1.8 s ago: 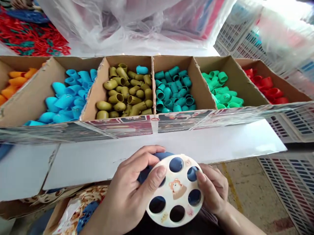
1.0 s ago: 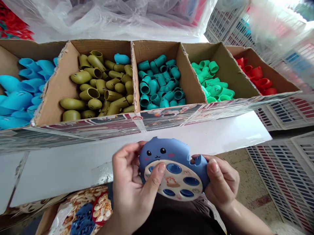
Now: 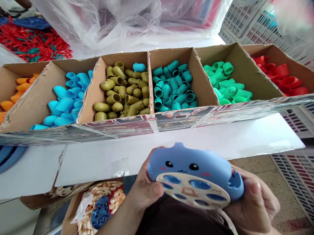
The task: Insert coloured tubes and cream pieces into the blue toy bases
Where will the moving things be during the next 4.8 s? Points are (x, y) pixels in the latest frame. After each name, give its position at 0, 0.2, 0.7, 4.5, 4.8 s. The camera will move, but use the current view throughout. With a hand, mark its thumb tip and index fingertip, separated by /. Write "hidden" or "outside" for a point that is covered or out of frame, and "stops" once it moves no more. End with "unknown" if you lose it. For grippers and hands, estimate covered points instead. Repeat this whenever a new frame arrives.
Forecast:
blue round toy base: (194, 175) (179, 176) (177, 181) (206, 163) (215, 161)
cream face plate with holes: (192, 191) (176, 185) (181, 192) hidden hidden
olive tube: hidden hidden hidden (160, 61) (213, 145)
light blue tube: (139, 67) (139, 67) (139, 67) (116, 29) (146, 68)
left hand: (166, 187)/(167, 153) (160, 174)/(163, 159) (170, 191)/(172, 170) (166, 43)/(150, 64) (218, 159)/(219, 174)
right hand: (250, 188)/(232, 177) (244, 182)/(249, 165) (212, 170)/(212, 160) (234, 169)/(233, 153) (234, 165)/(237, 147)

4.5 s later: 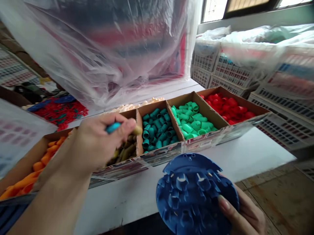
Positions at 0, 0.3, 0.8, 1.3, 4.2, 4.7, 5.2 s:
blue round toy base: (196, 195) (198, 191) (193, 191) (197, 188) hidden (198, 178) (201, 175)
olive tube: (137, 130) (180, 177) (198, 185) (200, 174) hidden (204, 169) (213, 171)
light blue tube: (113, 128) (128, 138) (152, 156) (176, 173) hidden (183, 164) (189, 167)
red tube: hidden hidden hidden hidden (170, 189) (175, 183) (180, 185)
mint green tube: hidden hidden hidden hidden (153, 207) (169, 209) (182, 210)
left hand: (138, 123)/(133, 131) (184, 189)/(186, 202) (195, 196)/(200, 186) (176, 183)/(186, 173) (175, 197)/(174, 178) (186, 188)/(174, 188) (191, 207)/(199, 207)
right hand: (219, 198)/(218, 180) (215, 193)/(213, 174) (210, 194)/(212, 174) (215, 191)/(215, 172) unknown

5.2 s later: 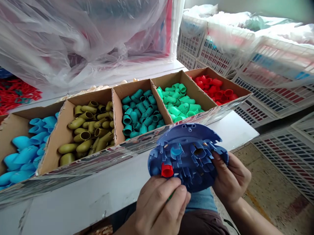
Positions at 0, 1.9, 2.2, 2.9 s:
blue round toy base: (188, 158) hidden (185, 166) (187, 166)
olive tube: (199, 153) hidden (191, 160) (188, 161)
light blue tube: (176, 151) hidden (171, 160) hidden
mint green tube: (170, 197) hidden (176, 185) (178, 188)
light blue tube: hidden (26, 134) (137, 178) (170, 154)
left hand: (179, 191)/(188, 191) (16, 135)/(25, 134) (111, 173)/(114, 179) (161, 154)/(166, 148)

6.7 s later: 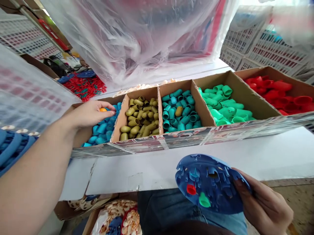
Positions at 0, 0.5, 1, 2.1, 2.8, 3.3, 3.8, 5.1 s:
blue round toy base: (212, 184) (210, 183) (215, 185) (229, 168) (222, 169) (221, 166) (220, 169) (217, 168)
olive tube: (213, 176) (212, 176) (219, 181) (247, 170) (240, 169) (235, 167) (233, 166) (230, 166)
light blue tube: (194, 174) (193, 173) (199, 177) (223, 153) (215, 156) (214, 153) (211, 155) (208, 156)
red tube: (191, 189) (191, 188) (197, 190) (206, 159) (202, 164) (200, 161) (199, 163) (197, 164)
mint green tube: (204, 200) (205, 199) (212, 202) hidden hidden hidden (205, 181) hidden
orange tube: (103, 110) (122, 110) (178, 157) hidden (242, 189) (244, 195) (241, 191) (240, 192)
teal tube: hidden hidden hidden (249, 200) hidden hidden (225, 195) hidden
left hand: (115, 113)/(116, 113) (133, 112)/(130, 112) (203, 172)/(199, 160) (235, 182)/(227, 199) (245, 194)/(254, 170) (246, 198)/(245, 200) (215, 179)/(218, 172) (222, 201)/(231, 196)
right hand: (235, 179)/(231, 172) (233, 180)/(230, 172) (248, 190)/(241, 176) (256, 185)/(254, 181) (250, 187)/(254, 173) (247, 185)/(245, 172) (247, 182)/(242, 172) (245, 181)/(240, 170)

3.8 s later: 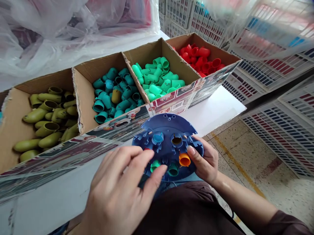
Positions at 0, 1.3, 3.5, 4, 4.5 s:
blue round toy base: (168, 148) (165, 148) hidden hidden (153, 159)
olive tube: (177, 140) (174, 142) hidden hidden (163, 151)
light blue tube: (158, 138) (155, 140) hidden hidden (141, 162)
red tube: (148, 151) (145, 153) hidden hidden (135, 183)
orange tube: (184, 159) (183, 161) hidden hidden (174, 157)
left hand: (157, 164)/(157, 156) (170, 177)/(175, 170) (57, 41)/(64, 50) (87, 65)/(80, 61) (85, 131)/(89, 128)

